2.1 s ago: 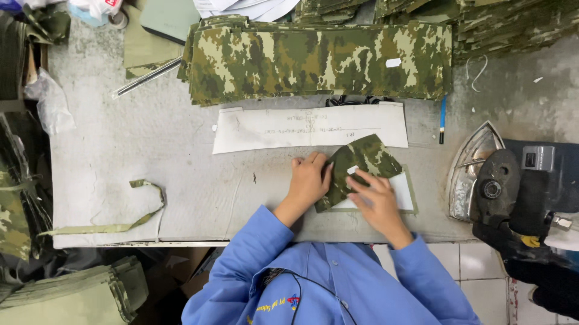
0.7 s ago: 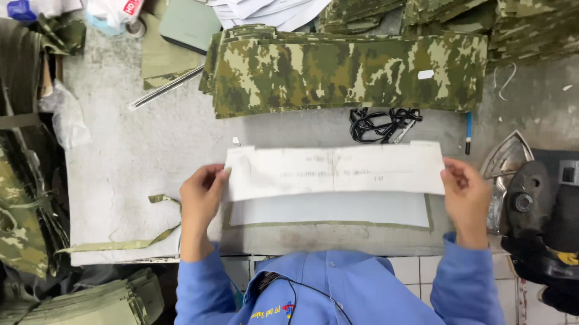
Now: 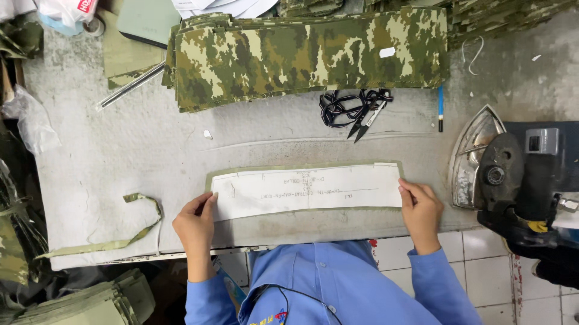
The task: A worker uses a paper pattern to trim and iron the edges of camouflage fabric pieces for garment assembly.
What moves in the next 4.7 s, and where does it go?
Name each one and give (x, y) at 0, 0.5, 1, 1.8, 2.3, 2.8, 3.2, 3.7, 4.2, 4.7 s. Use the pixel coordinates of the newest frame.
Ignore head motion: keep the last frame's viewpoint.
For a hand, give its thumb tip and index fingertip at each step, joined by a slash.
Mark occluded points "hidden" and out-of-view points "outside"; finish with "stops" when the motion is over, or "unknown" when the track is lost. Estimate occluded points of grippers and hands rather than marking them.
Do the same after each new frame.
white paper pattern: (308, 188) (306, 190) (293, 194) (275, 192) (284, 190) (297, 189) (298, 187) (298, 186) (296, 186) (285, 189)
black thread snips with lanyard: (366, 120) (360, 122) (251, 148) (233, 154) (344, 140) (372, 143) (374, 147) (373, 145) (383, 117) (383, 117)
steam iron: (505, 173) (505, 173) (505, 173) (505, 173) (505, 173) (505, 173) (505, 173) (505, 173) (492, 166) (407, 192)
left hand: (215, 197)/(210, 195) (211, 199)/(209, 196) (210, 198)/(210, 194) (207, 198)/(208, 194) (244, 189)/(233, 178) (351, 161)/(354, 161) (359, 163)/(359, 162) (359, 161)/(358, 162) (357, 172)/(360, 165) (347, 173)/(347, 168)
right hand: (402, 188)/(401, 180) (368, 114)/(358, 111) (249, 159)/(255, 144) (235, 167)/(236, 147) (346, 156)/(346, 134) (369, 153)/(375, 132) (371, 158)/(374, 137) (371, 156)/(371, 134) (521, 151)/(543, 135) (413, 193)/(418, 170)

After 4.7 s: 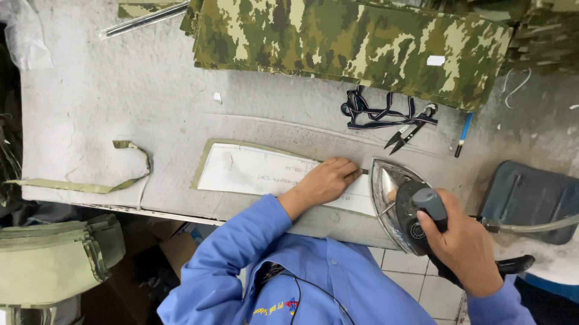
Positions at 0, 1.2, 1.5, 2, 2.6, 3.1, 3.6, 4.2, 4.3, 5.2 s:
white paper pattern: (291, 176) (255, 173) (243, 180) (276, 176) (312, 178) (335, 118) stops
camouflage fabric piece with white lining: (300, 157) (300, 157) (300, 157) (300, 157) (300, 157) (315, 184) (318, 170) (363, 36) (366, 38) (332, 36)
steam iron: (416, 212) (307, 159) (290, 159) (354, 198) (510, 210) stops
narrow camouflage fabric strip: (104, 190) (104, 190) (104, 190) (104, 190) (104, 190) (104, 190) (104, 190) (104, 190) (104, 190) (210, 205)
left hand: (359, 177)/(360, 171) (231, 158)/(234, 153) (226, 158)/(226, 144) (246, 168)/(241, 153) (216, 168)/(210, 164) (213, 161)/(188, 151) (256, 183)/(246, 155) outside outside (275, 206)/(264, 193)
right hand: (422, 215)/(433, 193) (291, 177)/(293, 146) (263, 175)/(264, 145) (349, 210)/(354, 182) (450, 195)/(470, 182) (425, 132)/(442, 129) (313, 198)/(323, 185) (461, 71)/(472, 52) (458, 76)/(472, 61) (330, 175)/(340, 177)

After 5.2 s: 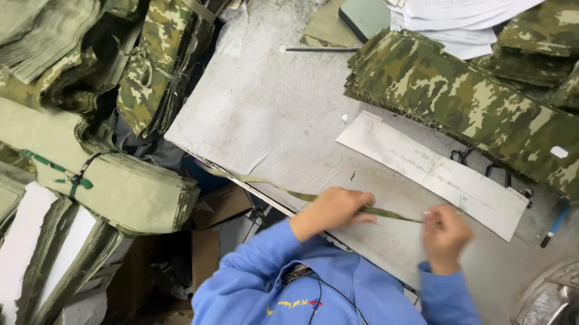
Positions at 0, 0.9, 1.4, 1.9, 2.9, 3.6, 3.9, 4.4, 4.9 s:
narrow camouflage fabric strip: (312, 198) (401, 218) (401, 218) (401, 218) (401, 218) (363, 198) (396, 208) (483, 213) (446, 217)
stack of camouflage fabric pieces: (470, 104) (470, 118) (449, 114) (453, 109) (422, 230) (427, 233) stops
left hand: (375, 217)/(367, 204) (402, 40)/(382, 42) (409, 52)/(389, 56) (412, 111)/(418, 117) (376, 160)/(390, 162) (343, 188)/(343, 181) (365, 202)/(361, 202) (463, 221)/(477, 225) (416, 217)/(426, 226)
right hand: (426, 211)/(429, 218) outside/(578, 189) (568, 159)/(549, 173) outside outside (493, 251)/(495, 250) outside (480, 246)/(475, 238) (440, 219)/(435, 207)

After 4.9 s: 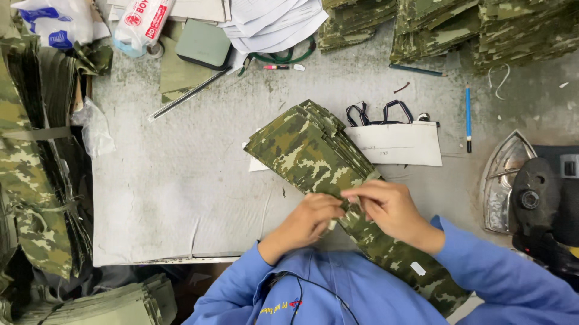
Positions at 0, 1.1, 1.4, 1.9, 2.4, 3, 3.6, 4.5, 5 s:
narrow camouflage fabric strip: (357, 194) (351, 197) (353, 194) (353, 197) (349, 195) (355, 192) (364, 185) outside outside
stack of camouflage fabric pieces: (360, 208) (360, 208) (360, 208) (360, 208) (360, 208) (360, 208) (367, 197) outside outside
left hand: (333, 210)/(346, 212) (332, 209)/(337, 208) (333, 203)/(350, 198) (351, 195)/(350, 183) (350, 195)/(347, 195) (349, 195)/(348, 196) (321, 195)/(317, 187) outside outside
right hand: (355, 197)/(345, 189) (374, 183)/(386, 198) (352, 201)/(353, 199) (360, 188)/(346, 190) (359, 193)/(350, 193) (358, 195)/(363, 197) (417, 243)/(403, 192) outside outside

